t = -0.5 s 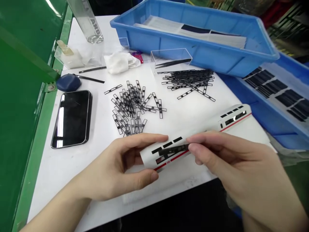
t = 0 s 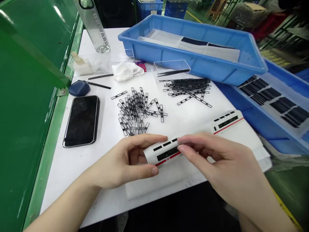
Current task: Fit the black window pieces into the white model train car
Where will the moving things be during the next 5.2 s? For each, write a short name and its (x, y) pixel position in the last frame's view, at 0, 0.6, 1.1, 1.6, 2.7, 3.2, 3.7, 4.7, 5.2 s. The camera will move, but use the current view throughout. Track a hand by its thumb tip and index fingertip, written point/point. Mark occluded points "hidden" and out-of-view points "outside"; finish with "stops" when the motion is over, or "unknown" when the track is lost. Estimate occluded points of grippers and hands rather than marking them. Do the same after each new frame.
white model train car: (196, 137) (193, 137) (216, 85) (207, 81) (212, 80) (204, 86) (197, 94) (191, 95) (186, 93)
black window piece: (168, 153) (169, 151) (165, 137) (164, 138) (166, 141) (165, 144) (159, 162) hidden hidden
left hand: (160, 170)/(170, 139) (164, 156)/(167, 142) (156, 149)/(159, 124) (159, 150)/(161, 123) (161, 152)/(160, 125) (161, 155)/(161, 126) (162, 156)/(164, 126) (161, 147)/(165, 132) (167, 154)/(163, 140)
right hand: (180, 147)/(178, 146) (183, 143)/(183, 140) (157, 146)/(165, 131) (158, 146)/(163, 128) (170, 128)/(171, 119) (172, 131)/(171, 120) (173, 154)/(162, 143) (169, 161)/(158, 146) (170, 162)/(155, 150)

